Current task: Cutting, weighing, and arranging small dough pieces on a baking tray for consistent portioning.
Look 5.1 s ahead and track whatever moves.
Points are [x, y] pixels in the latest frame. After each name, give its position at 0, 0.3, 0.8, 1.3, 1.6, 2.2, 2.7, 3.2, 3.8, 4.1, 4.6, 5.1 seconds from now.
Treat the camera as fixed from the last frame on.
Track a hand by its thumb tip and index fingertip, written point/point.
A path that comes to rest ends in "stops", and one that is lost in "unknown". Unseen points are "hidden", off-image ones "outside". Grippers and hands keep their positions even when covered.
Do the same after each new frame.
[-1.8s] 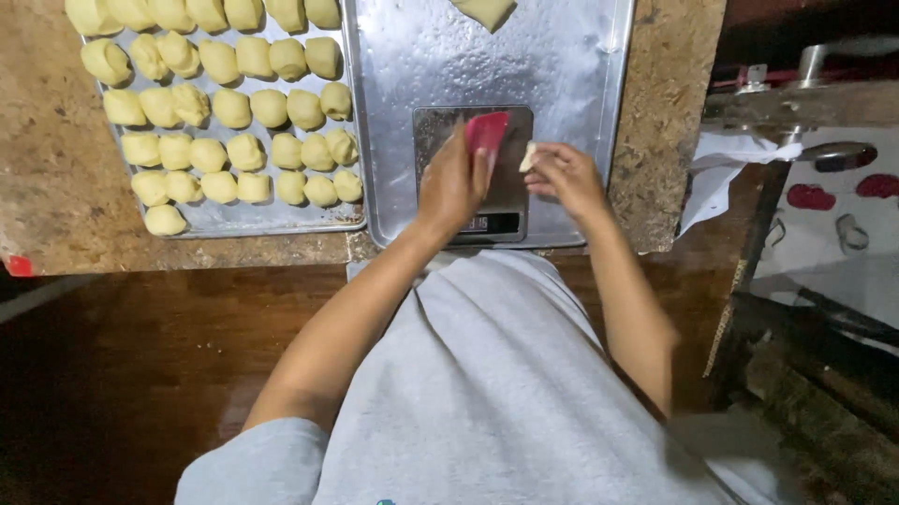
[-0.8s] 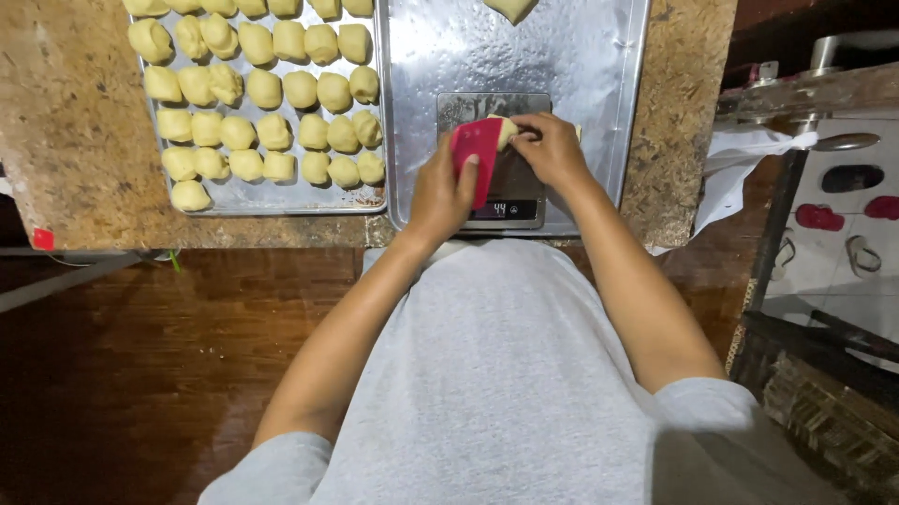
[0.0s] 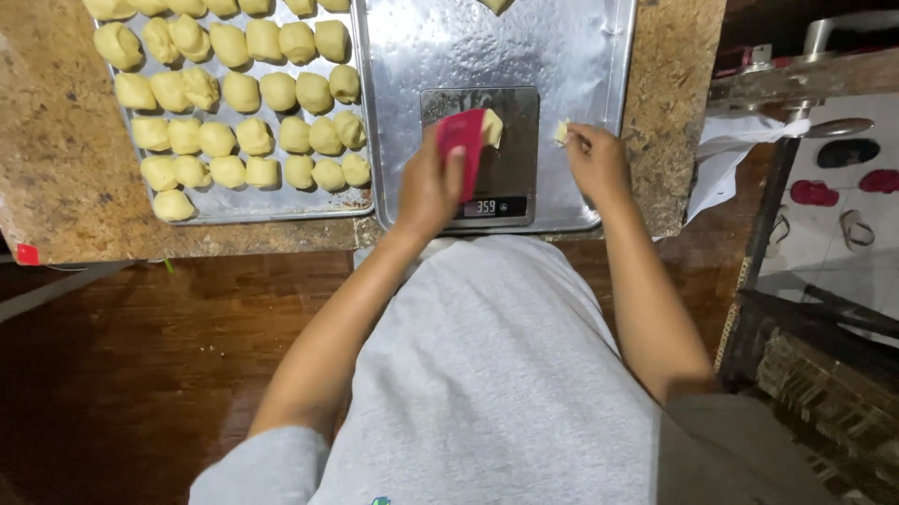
pink plastic dough scraper: [459, 150] [379, 176] [391, 184] [367, 199] [378, 200] [314, 204] [282, 205] [300, 168] [288, 180] [298, 179] [300, 178] [302, 187]
small yellow dough piece: [490, 129] [490, 129] [490, 129] [469, 131] [464, 132] [454, 153] [443, 151] [472, 138] [462, 132] [445, 139] [437, 160] [464, 151]
left hand: [466, 153]/[459, 133] [376, 178]/[363, 165] [390, 182]/[381, 170] [365, 199]/[353, 188] [376, 199]/[364, 190] [306, 204]/[295, 186] [278, 203]/[271, 193] [294, 165]/[293, 154] [285, 177]/[281, 166] [294, 176]/[290, 165] [294, 175]/[289, 160] [299, 184]/[294, 171]
right hand: [571, 136]/[568, 129] [570, 133]/[575, 112] [550, 132]/[541, 120] [476, 141]/[488, 104] [470, 129]/[478, 114] [469, 144]/[459, 134] [449, 169]/[448, 138] [487, 151]/[483, 129] [479, 123]/[470, 112] [442, 155]/[450, 125] [436, 182]/[432, 141] [473, 165]/[467, 150]

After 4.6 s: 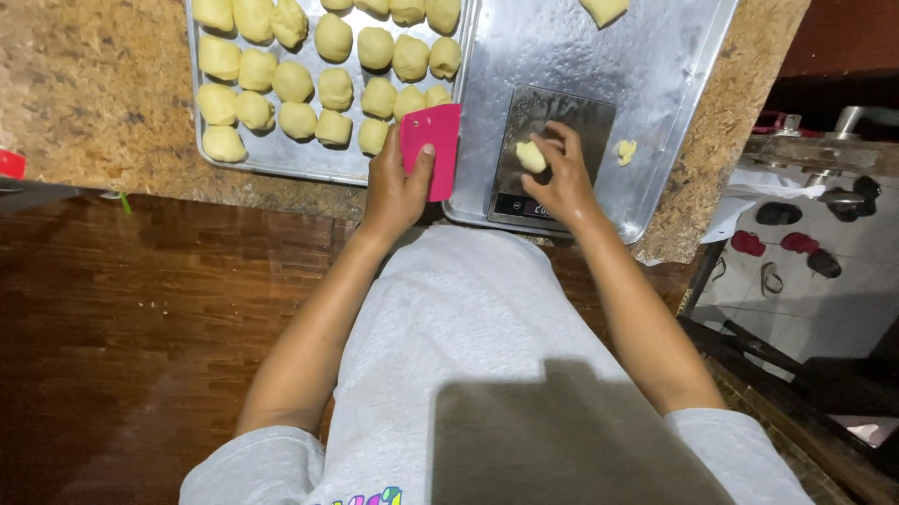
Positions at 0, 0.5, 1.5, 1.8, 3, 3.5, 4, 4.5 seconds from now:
pink plastic dough scraper: [431, 149] [429, 158] [415, 160] [312, 206] [134, 163] [465, 24] outside outside
small yellow dough piece: [531, 156] [559, 152] [537, 146] [432, 157] [265, 152] stops
left hand: [429, 144]/[423, 127] [429, 154]/[424, 140] [412, 157]/[405, 140] [306, 204]/[283, 190] [130, 163]/[95, 146] [465, 21]/outside outside outside
right hand: [524, 176]/[533, 136] [565, 168]/[563, 152] [522, 155]/[535, 129] [437, 168]/[439, 138] [238, 181]/[263, 124] [590, 39]/[597, 15] [634, 22]/[635, 2] [597, 120]/[618, 81]

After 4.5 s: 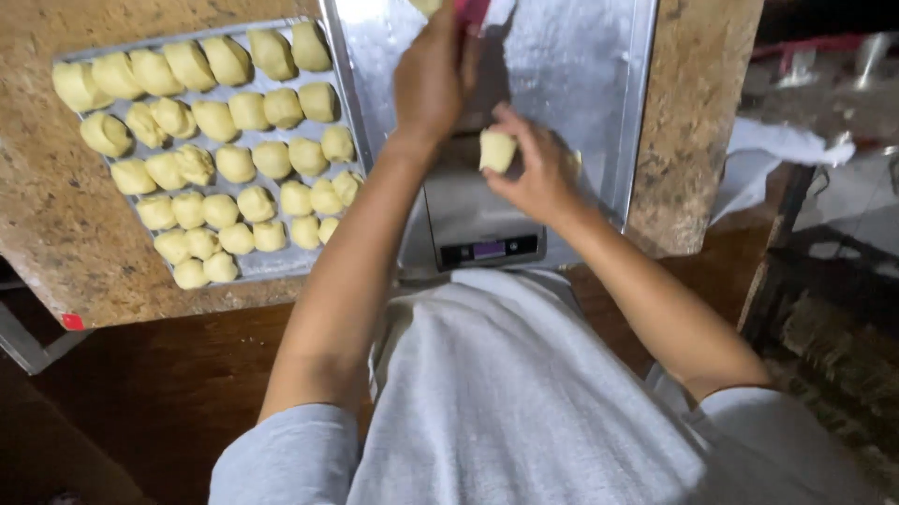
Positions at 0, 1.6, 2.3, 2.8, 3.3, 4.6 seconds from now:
pink plastic dough scraper: [472, 11] [417, 249] [396, 207] hidden hidden [378, 260]
small yellow dough piece: [496, 150] [483, 195] [483, 195] [483, 195] [483, 195] [476, 192]
tiny dough scrap: [576, 163] [514, 195] hidden hidden hidden hidden
left hand: [473, 30]/[465, 9] [421, 254]/[414, 245] [395, 214]/[391, 191] [420, 90]/[419, 92] unknown
right hand: [490, 172]/[494, 131] [515, 225]/[512, 203] unknown

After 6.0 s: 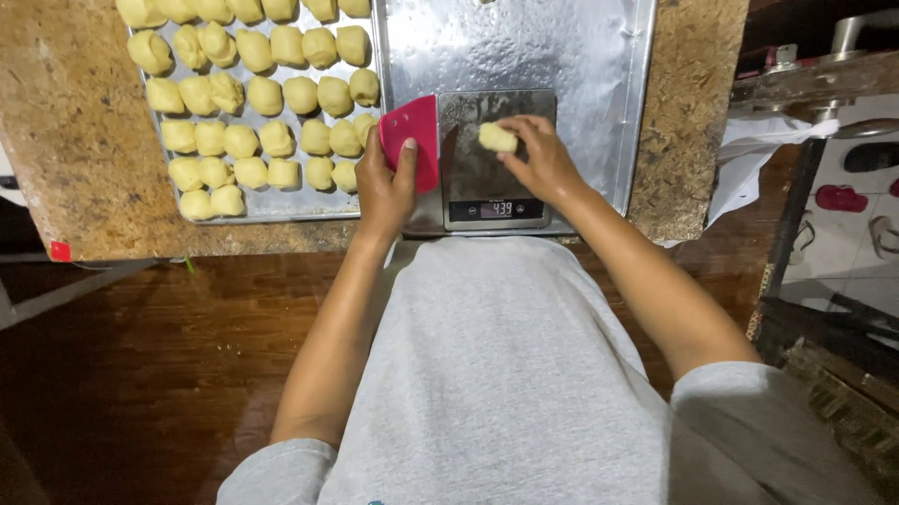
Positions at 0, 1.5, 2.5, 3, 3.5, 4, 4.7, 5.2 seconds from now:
pink plastic dough scraper: [410, 142] [385, 167] [190, 269] [193, 258] [219, 124] [389, 91] outside outside
small yellow dough piece: [497, 137] [491, 131] [252, 193] [260, 207] stops
tapered strip of dough: [486, 3] [486, 3] [486, 3] [486, 3] [486, 3] outside [498, 7] [467, 10]
left hand: [410, 142]/[405, 136] [381, 165]/[377, 150] [189, 278]/[168, 271] [191, 256]/[171, 247] [218, 127]/[207, 109] [389, 87]/[375, 77] outside outside
right hand: [502, 158]/[499, 124] [484, 148]/[487, 113] [236, 220]/[249, 196] [236, 250]/[245, 207] [413, 72]/[412, 56] outside [516, 13]/[523, 5] [551, 38]/[543, 16]

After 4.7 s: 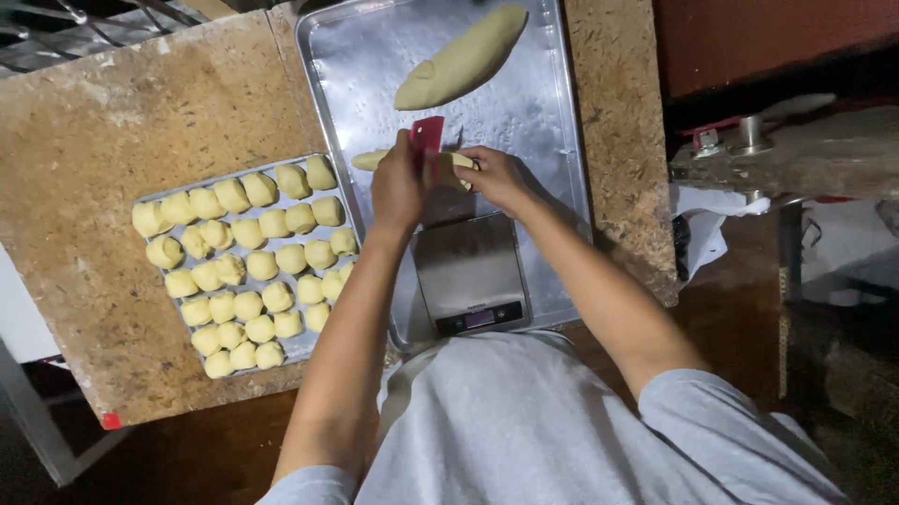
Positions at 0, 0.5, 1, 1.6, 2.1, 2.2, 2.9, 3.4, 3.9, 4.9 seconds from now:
pink plastic dough scraper: [426, 140] [464, 98] [366, 271] [348, 363] [445, 322] [464, 301] [488, 254] [422, 296] [398, 329] [396, 342]
small yellow dough piece: hidden hidden [460, 262] [465, 260] [465, 260] [465, 260] [465, 260] [465, 260] [465, 260] [473, 290]
tapered strip of dough: [435, 161] [414, 179] stops
left hand: [429, 155]/[419, 149] [465, 141]/[455, 104] [364, 271]/[353, 265] [347, 367]/[335, 359] [446, 329]/[437, 318] [465, 321]/[458, 302] [484, 275]/[481, 259] [424, 296]/[417, 285] [397, 331]/[392, 321] [392, 344]/[388, 337]
right hand: [450, 169]/[456, 154] [487, 177]/[476, 159] [460, 278]/[453, 257] [538, 258]/[544, 229] [500, 299]/[502, 282] [491, 302]/[491, 282] [503, 283]/[501, 279] [541, 254]/[545, 243] [511, 257]/[505, 243] [470, 294]/[462, 283]

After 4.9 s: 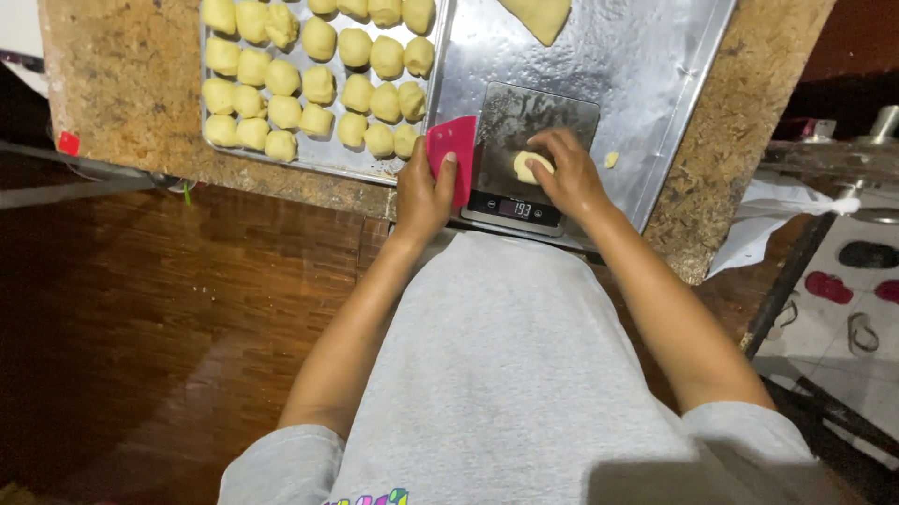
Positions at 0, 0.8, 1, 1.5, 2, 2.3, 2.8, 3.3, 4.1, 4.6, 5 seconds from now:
pink plastic dough scraper: [452, 157] [446, 162] [447, 162] [443, 165] [456, 164] [444, 163] [447, 165] [436, 166] [243, 174] [205, 161] [239, 98]
small yellow dough piece: [531, 167] [548, 150] [534, 156] [539, 143] [519, 169] [527, 159] [544, 154] [544, 137] [327, 163] [269, 140] [283, 133]
left hand: [448, 155]/[446, 149] [449, 159]/[444, 152] [450, 159]/[442, 155] [443, 162]/[438, 152] [458, 162]/[453, 156] [448, 159]/[442, 155] [450, 164]/[444, 154] [435, 164]/[432, 155] [241, 172]/[226, 155] [204, 161]/[187, 146] [230, 92]/[226, 80]
right hand: [531, 165]/[530, 149] [552, 170]/[549, 147] [529, 178]/[533, 154] [547, 127]/[548, 108] [511, 182]/[510, 157] [529, 183]/[529, 133] [542, 172]/[541, 155] [554, 125]/[553, 107] [335, 182]/[348, 145] [296, 170]/[289, 134] [477, 34]/outside

